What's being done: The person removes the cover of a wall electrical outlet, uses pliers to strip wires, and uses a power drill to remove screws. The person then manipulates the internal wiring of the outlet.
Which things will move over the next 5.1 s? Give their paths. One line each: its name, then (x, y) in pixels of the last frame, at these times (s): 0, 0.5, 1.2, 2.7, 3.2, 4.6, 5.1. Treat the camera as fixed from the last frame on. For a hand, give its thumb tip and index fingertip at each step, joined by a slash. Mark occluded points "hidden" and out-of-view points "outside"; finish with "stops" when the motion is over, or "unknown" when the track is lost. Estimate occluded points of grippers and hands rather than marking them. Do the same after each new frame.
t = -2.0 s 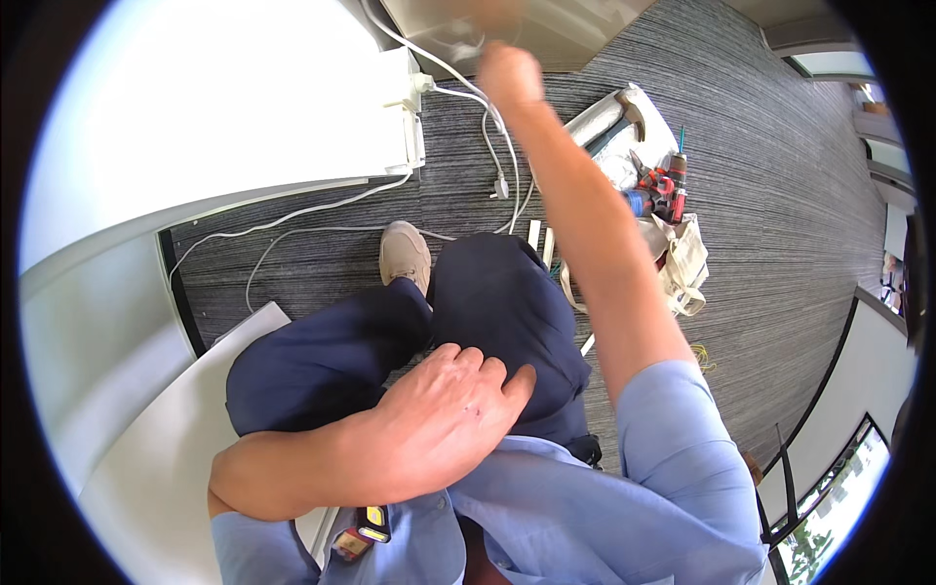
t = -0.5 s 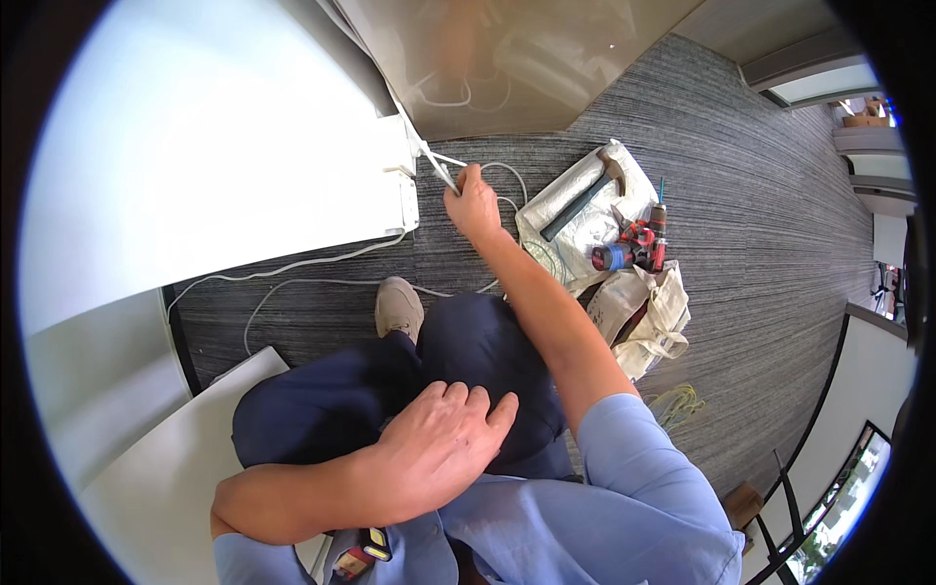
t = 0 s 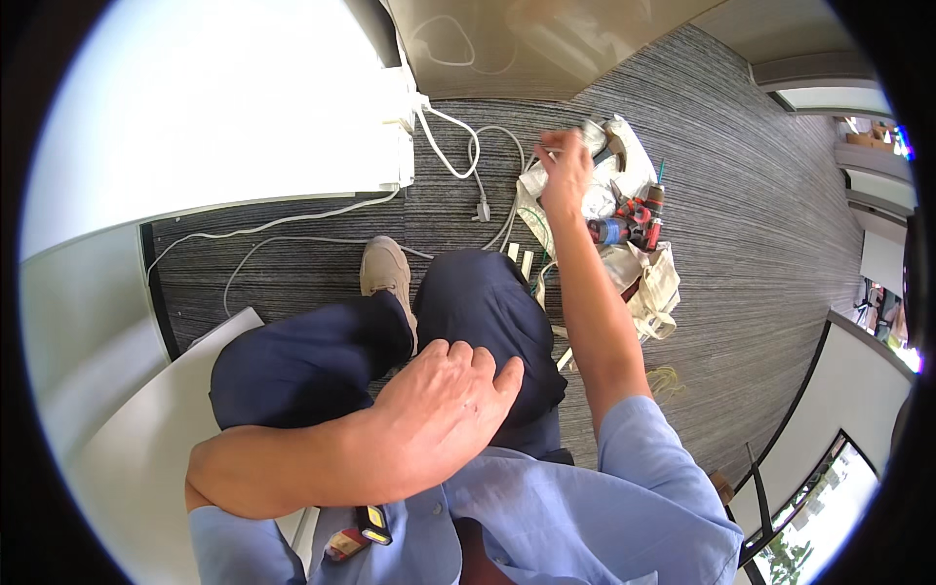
thin grey power cord with plug: (505, 231) (501, 231) (500, 232) (585, 382) (581, 375) hidden hidden
left hand: (474, 399)/(504, 364) (466, 375)/(447, 357) (450, 360)/(429, 342) (488, 354)/(476, 328) (494, 306)/(479, 283) (495, 160)/(497, 149) (439, 86)/(435, 46)
right hand: (576, 131)/(554, 135) (529, 336)/(521, 346) (565, 350)/(559, 366) (591, 404)/(586, 391) (570, 416)/(571, 413) (401, 53)/(409, 36) (382, 38)/(397, 11)

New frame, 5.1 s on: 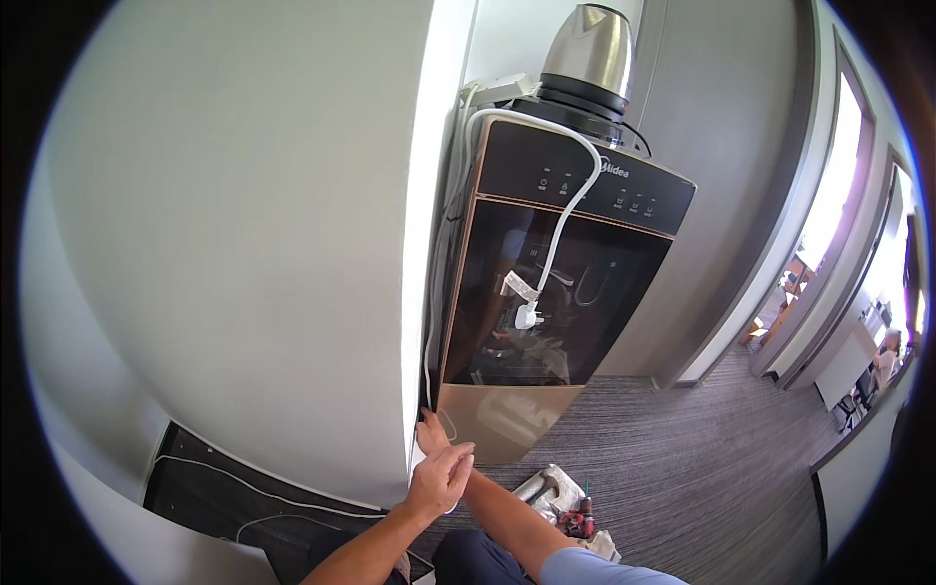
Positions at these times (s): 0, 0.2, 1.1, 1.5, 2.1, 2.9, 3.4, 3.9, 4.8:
thick white power cord with plug: (450, 506) (450, 506) (450, 506) (450, 506) (448, 477) (479, 459) (489, 488) (487, 505) (487, 505)
left hand: (472, 459)/(469, 446) (464, 454)/(462, 439) (457, 452)/(442, 418) (493, 498)/(486, 499) (494, 562)/(493, 546) outside/(495, 564) (482, 581)/(497, 552) (469, 582)/(483, 555) (478, 580)/(482, 557)
right hand: (418, 422)/(425, 405) (419, 421)/(424, 403) (419, 417)/(420, 402) (463, 444)/(457, 446) (442, 480)/(443, 480) (479, 459)/(477, 454) (448, 469)/(467, 469) (415, 488)/(422, 476) (421, 504)/(424, 476)

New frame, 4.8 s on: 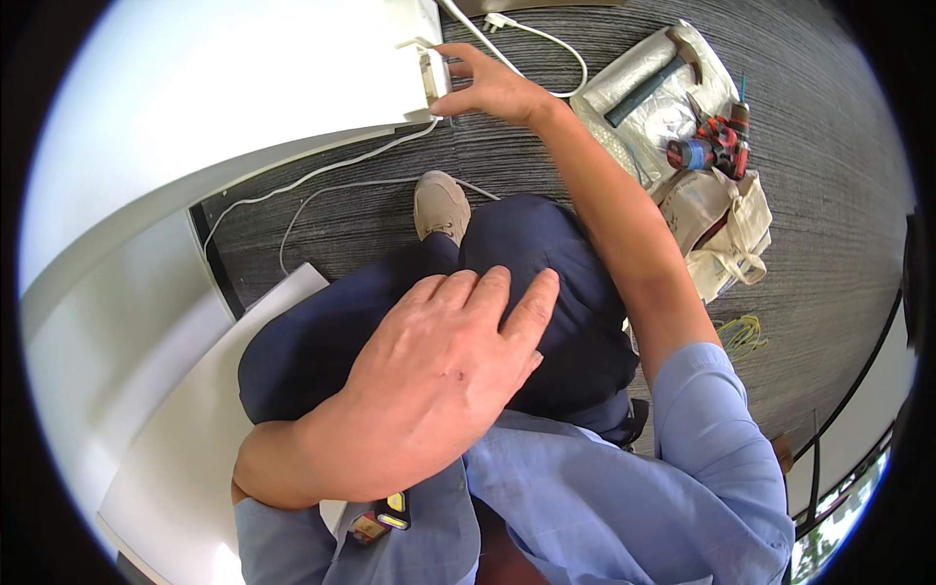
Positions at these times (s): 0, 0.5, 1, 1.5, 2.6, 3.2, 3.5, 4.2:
left hand: (526, 356)/(542, 280) (510, 375)/(532, 302) (493, 368)/(507, 293) (490, 353)/(504, 276) (491, 362)/(519, 278) (493, 362)/(518, 281) (500, 360)/(518, 285) (505, 355)/(524, 282)
right hand: (433, 113)/(440, 52) (434, 101)/(443, 52) (463, 89)/(451, 52) (453, 93)/(445, 57) stops

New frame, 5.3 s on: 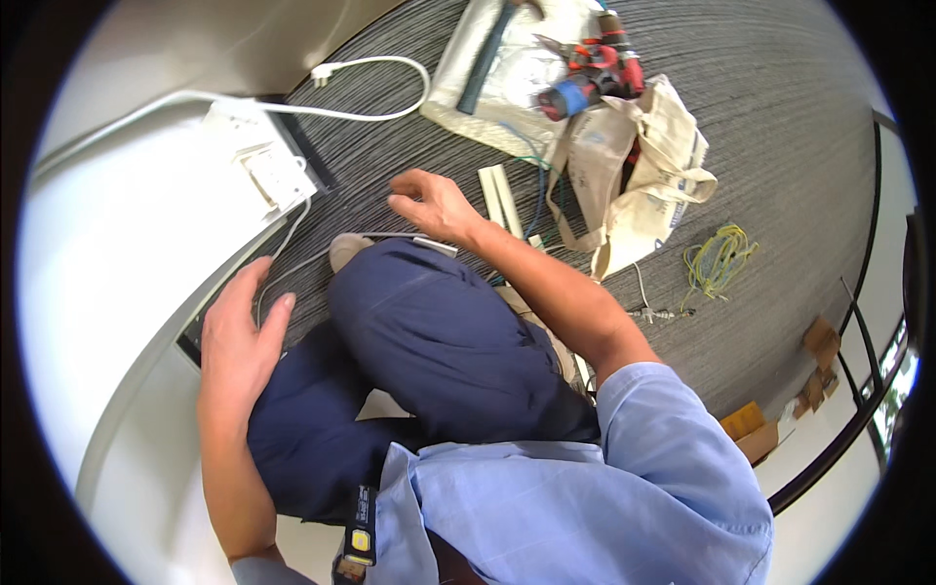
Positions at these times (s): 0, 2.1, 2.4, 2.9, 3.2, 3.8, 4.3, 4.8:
left hand: (283, 299)/(262, 262) (270, 220)/(255, 158) (269, 222)/(262, 159) (272, 221)/(268, 157) (271, 218)/(265, 154) (269, 218)/(255, 154) (270, 209)/(245, 147) (298, 324)/(283, 285)
right hand: (391, 200)/(396, 185) (660, 48)/(702, 52) stops

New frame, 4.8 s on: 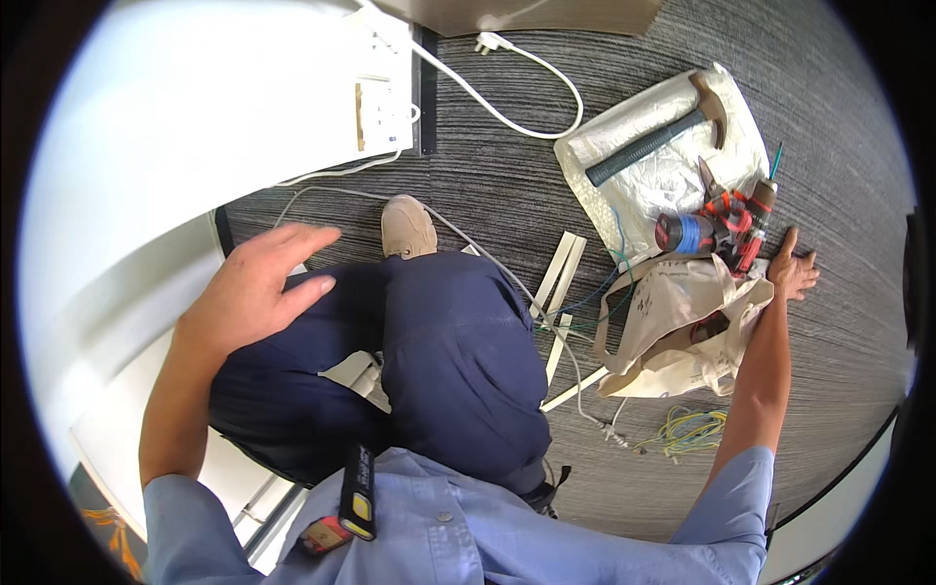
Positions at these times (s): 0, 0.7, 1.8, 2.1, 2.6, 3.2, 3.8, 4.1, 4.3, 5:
white outlet faceplate: (380, 114) (380, 114) (388, 115) (393, 113) (411, 110) (402, 111) stops
left hand: (321, 280)/(328, 233) (163, 226)/(193, 225) (146, 224)/(197, 226) (147, 220)/(192, 229) (159, 223)/(191, 219) (154, 226)/(194, 206) (153, 224)/(191, 200) (155, 224)/(193, 202) stops
right hand: (791, 229)/(817, 255) (795, 199)/(781, 209) (371, 111)/(435, 87) (390, 101)/(432, 89) (423, 94)/(428, 95) (414, 92)/(419, 91) (412, 92)/(418, 81) (407, 96)/(420, 81) (407, 95)/(420, 80) (413, 81)/(427, 71)

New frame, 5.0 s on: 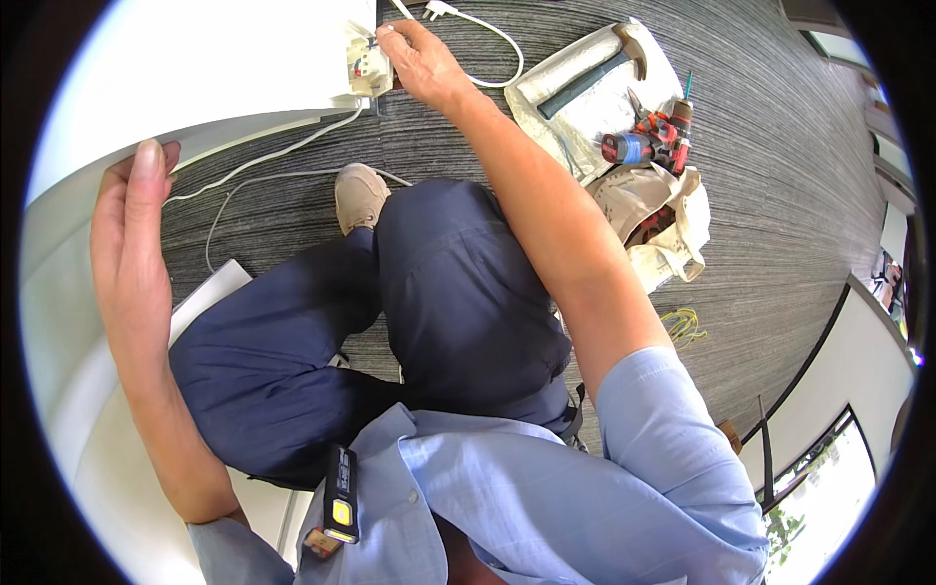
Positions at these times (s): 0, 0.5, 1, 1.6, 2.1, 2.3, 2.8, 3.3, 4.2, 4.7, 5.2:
white outlet faceplate: (374, 64) (378, 68) (376, 65) (384, 66) (389, 65) (388, 66) (383, 65) (395, 62) (386, 58) (367, 55) (405, 73)
thin white electrical cable: (266, 159) (266, 159) (266, 159) (266, 159) (260, 221) (263, 222) (373, 187) (362, 165) (356, 127) (366, 159) (356, 160)
left hand: (144, 146)/(164, 149) (137, 149)/(163, 151) (161, 162)/(173, 150) (325, 163)/(313, 130) (380, 126)/(387, 124) (377, 124)/(387, 131) (374, 115)/(386, 116) (362, 113)/(374, 112) (359, 124)/(376, 127) (368, 124)/(381, 124) (359, 128)/(374, 129)
right hand: (383, 38)/(385, 34) (391, 33)/(386, 33) (385, 35)/(387, 33) (393, 31)/(393, 39) (392, 43)/(394, 42) (394, 36)/(397, 44) (400, 65)/(399, 47) (407, 42)/(403, 39) (385, 12)/(367, 33) (369, 20)/(377, 30) (414, 38)/(407, 43)

